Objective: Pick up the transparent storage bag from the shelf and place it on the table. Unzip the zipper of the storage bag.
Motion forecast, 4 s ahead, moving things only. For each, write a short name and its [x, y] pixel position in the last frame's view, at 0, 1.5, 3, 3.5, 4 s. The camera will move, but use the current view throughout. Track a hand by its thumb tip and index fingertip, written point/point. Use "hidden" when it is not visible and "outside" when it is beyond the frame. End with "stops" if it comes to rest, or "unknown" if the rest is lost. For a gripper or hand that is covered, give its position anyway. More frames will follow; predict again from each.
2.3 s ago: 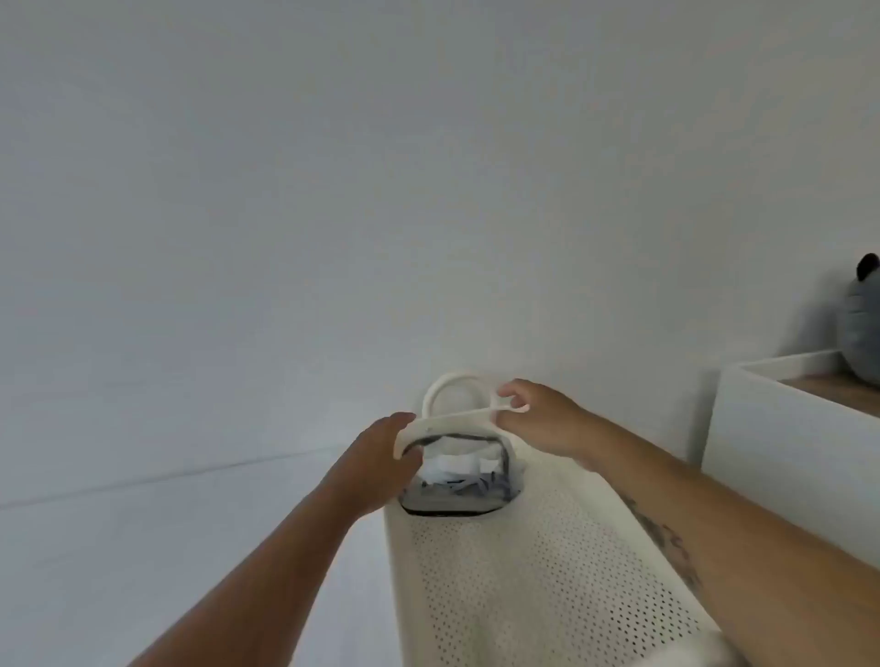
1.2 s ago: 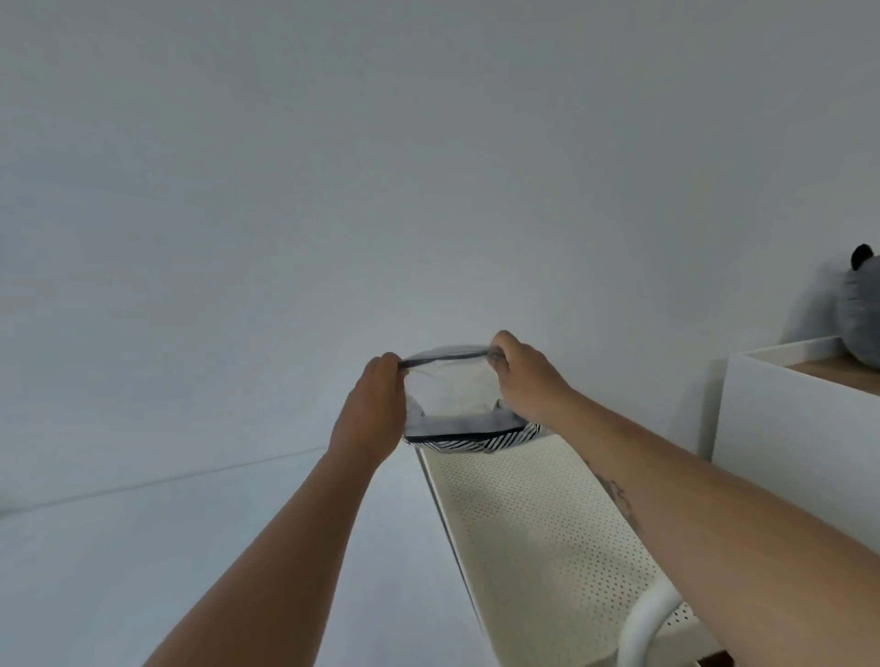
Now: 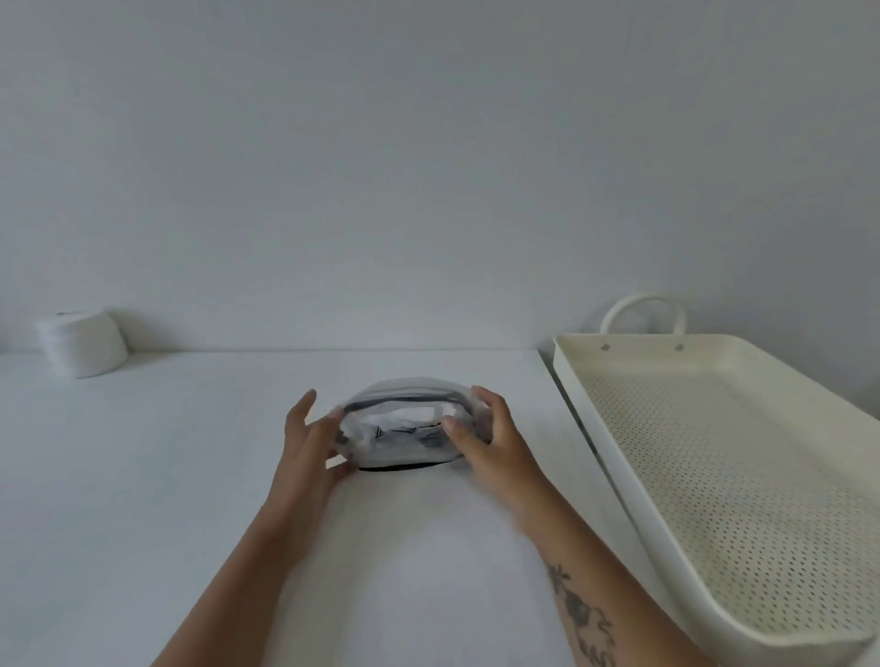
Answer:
transparent zip storage bag with black stripes: [410, 426] [422, 404] [410, 428] [429, 419] [403, 378]
left hand: [336, 412]/[323, 386] [344, 398]/[374, 398] [373, 421]/[360, 426] [375, 405]/[349, 432] [342, 390]/[348, 386]
right hand: [444, 416]/[467, 384] [489, 392]/[475, 396] [454, 426]/[451, 424] [496, 396]/[504, 408] [481, 393]/[466, 380]

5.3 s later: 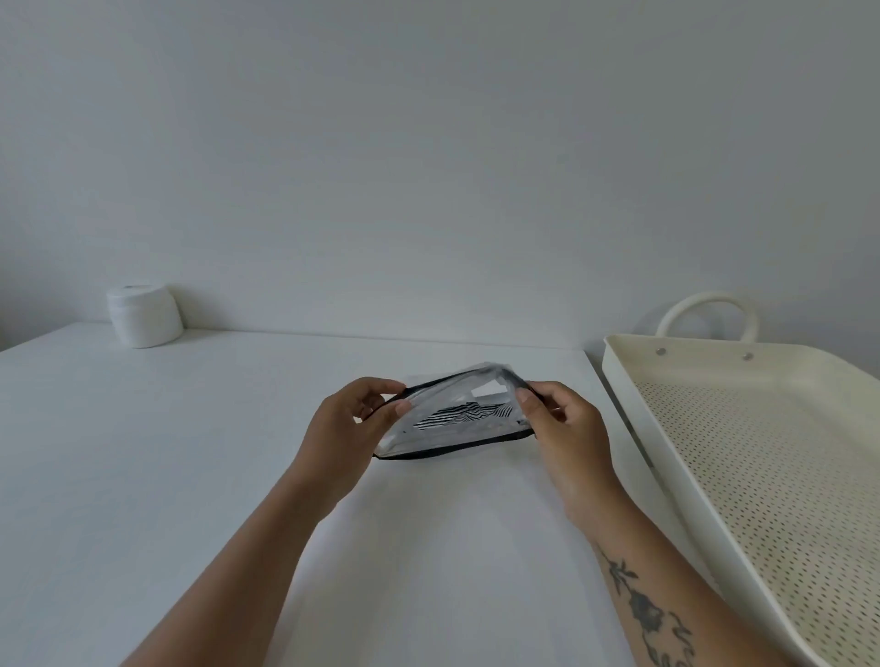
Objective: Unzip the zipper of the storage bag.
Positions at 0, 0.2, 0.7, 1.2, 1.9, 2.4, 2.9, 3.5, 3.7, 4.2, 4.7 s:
transparent zip storage bag with black stripes: [457, 413] [456, 410] [424, 392] [443, 399] [439, 401] [432, 414] [428, 409] [425, 408] [437, 406] [414, 396] [397, 415]
left hand: [406, 398]/[406, 394] [387, 410]/[401, 408] [346, 381]/[340, 399] [352, 388]/[364, 381] [366, 393]/[371, 395] [372, 368]/[370, 381] [371, 382]/[374, 384] [366, 377]/[373, 376] [379, 381]/[383, 378] [451, 421]/[421, 357] [452, 423]/[443, 413]
right hand: [522, 389]/[514, 389] [529, 405]/[522, 402] [504, 398]/[499, 386] [538, 408]/[536, 407] [513, 399]/[521, 402] [506, 391]/[491, 394] [505, 404]/[503, 408] [492, 416]/[486, 399] [512, 401]/[501, 388] [493, 393]/[480, 396] [452, 445]/[458, 412]

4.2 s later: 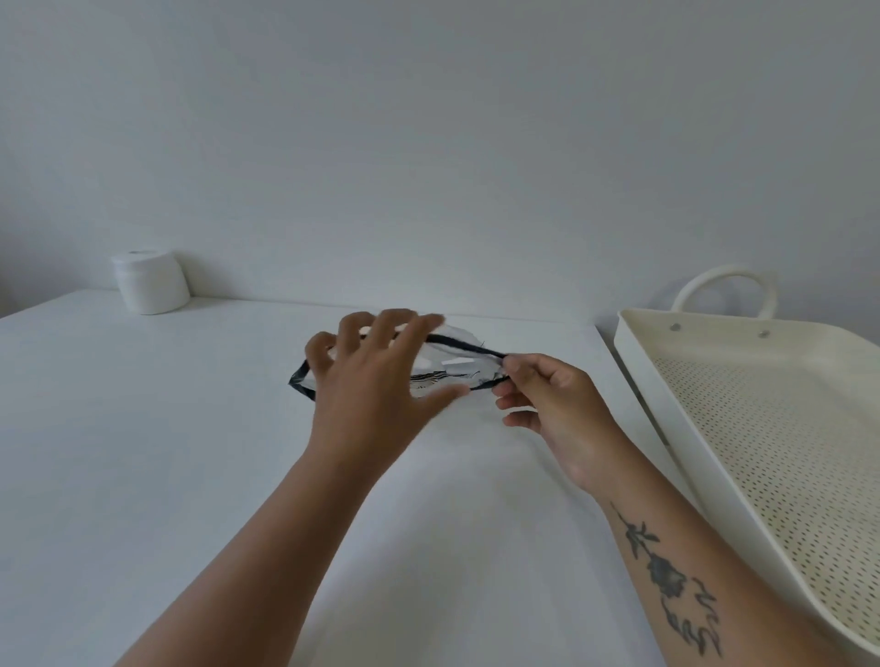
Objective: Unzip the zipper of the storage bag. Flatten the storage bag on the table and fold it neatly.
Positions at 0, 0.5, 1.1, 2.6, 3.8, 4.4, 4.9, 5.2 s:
transparent zip storage bag with black stripes: [426, 362] [410, 380] [449, 383] [437, 388] [429, 396] [431, 390] stops
left hand: [465, 387]/[435, 322] [466, 389]/[456, 379] [407, 328]/[413, 343] [451, 366]/[455, 384] [456, 366]/[455, 371] [455, 388]/[455, 395] [465, 390]/[466, 394] [458, 389]/[454, 402]
right hand: [506, 361]/[493, 364] [465, 411]/[471, 379] [514, 389]/[522, 402] [463, 381]/[463, 401] [466, 370]/[460, 368] [471, 387]/[467, 397] [472, 381]/[467, 390] [487, 367]/[482, 374]

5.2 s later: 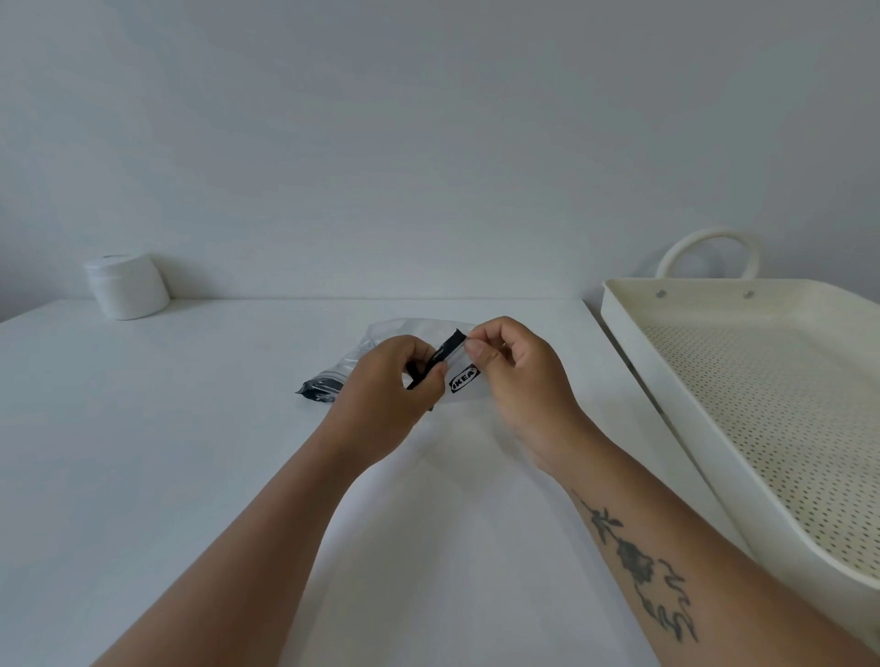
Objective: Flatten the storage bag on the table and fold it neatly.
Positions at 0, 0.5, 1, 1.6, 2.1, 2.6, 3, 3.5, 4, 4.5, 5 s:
transparent zip storage bag with black stripes: [419, 363] [419, 359] [425, 368] [425, 370] [429, 372] [424, 371] [423, 370] [422, 371] [432, 370] [437, 368] [455, 362]
left hand: [442, 364]/[438, 377] [431, 360]/[431, 366] [440, 364]/[436, 374] [450, 373]/[409, 331] [434, 350]/[441, 362] [449, 360]/[448, 340] [452, 351]/[447, 380] [454, 369]/[451, 369] [433, 377]/[434, 383] [428, 375]/[435, 375] [435, 373]/[433, 375]
right hand: [470, 339]/[465, 346] [492, 324]/[485, 328] [474, 332]/[471, 340] [485, 332]/[477, 333] [480, 334]/[475, 337] [480, 337]/[473, 334] [471, 337]/[478, 318] [471, 340]/[467, 345] [488, 333]/[483, 341] [453, 361]/[465, 284] [485, 359]/[485, 358]

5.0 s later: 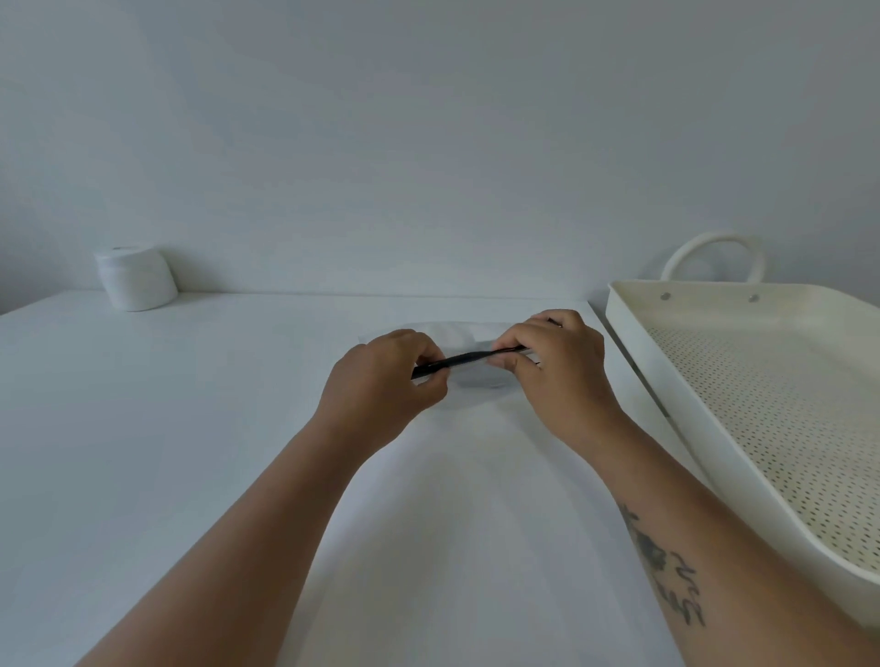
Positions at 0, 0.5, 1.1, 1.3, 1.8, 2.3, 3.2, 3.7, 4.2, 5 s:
transparent zip storage bag with black stripes: [462, 358] [460, 359] [464, 359] [470, 356] [469, 353] [470, 345] [455, 349] [454, 350] [441, 383] [459, 415]
left hand: [442, 368]/[440, 369] [442, 370]/[441, 369] [434, 369]/[431, 366] [434, 363]/[428, 363] [432, 359]/[428, 357] [425, 353]/[430, 350] [448, 335]/[453, 335] [436, 361]/[421, 361] [447, 355]/[447, 352] [432, 368]/[434, 361]
right hand: [492, 355]/[492, 354] [480, 354]/[477, 363] [495, 350]/[492, 359] [511, 345]/[504, 355] [497, 347]/[503, 355] [483, 342]/[482, 331] [464, 352]/[465, 356] [474, 363]/[473, 367] [570, 386]/[529, 383] [487, 418]/[479, 385]

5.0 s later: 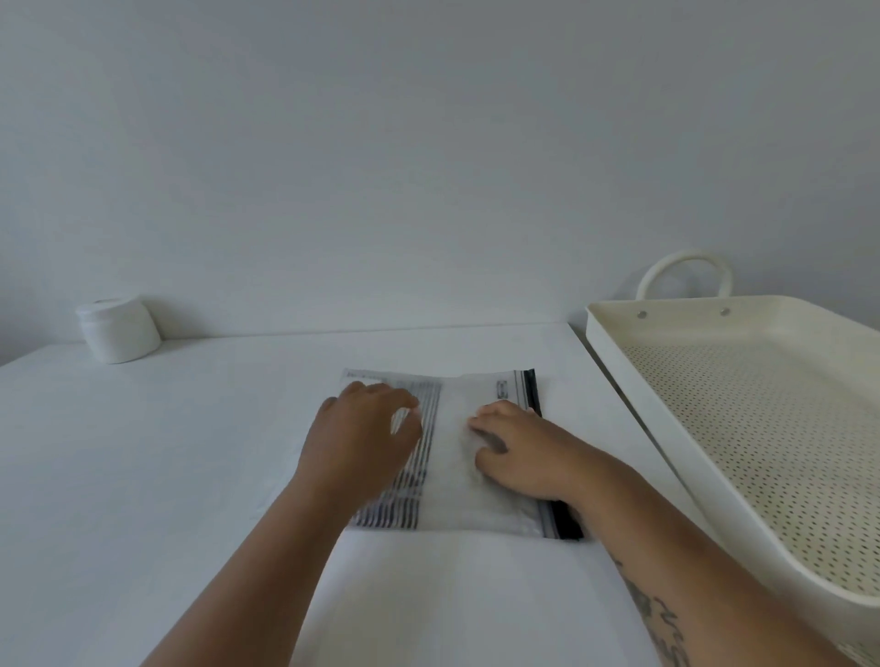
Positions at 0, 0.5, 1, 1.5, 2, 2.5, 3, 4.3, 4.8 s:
transparent zip storage bag with black stripes: [447, 451] [455, 466] [463, 469] [462, 464] [467, 459] [468, 462] [467, 456] [477, 491] [487, 486]
left hand: [416, 407]/[419, 399] [393, 428]/[398, 421] [406, 436]/[399, 405] [403, 432]/[394, 402] [406, 443]/[405, 418] [382, 445]/[388, 401] [398, 472]/[402, 432] [413, 451]/[397, 409] [433, 469]/[416, 433]
right hand: [475, 452]/[467, 417] [459, 397]/[450, 372] [423, 420]/[423, 389] [472, 407]/[486, 378] [448, 458]/[436, 429] [485, 457]/[486, 413] [429, 476]/[418, 435] [496, 423]/[513, 383] [444, 462]/[440, 422]

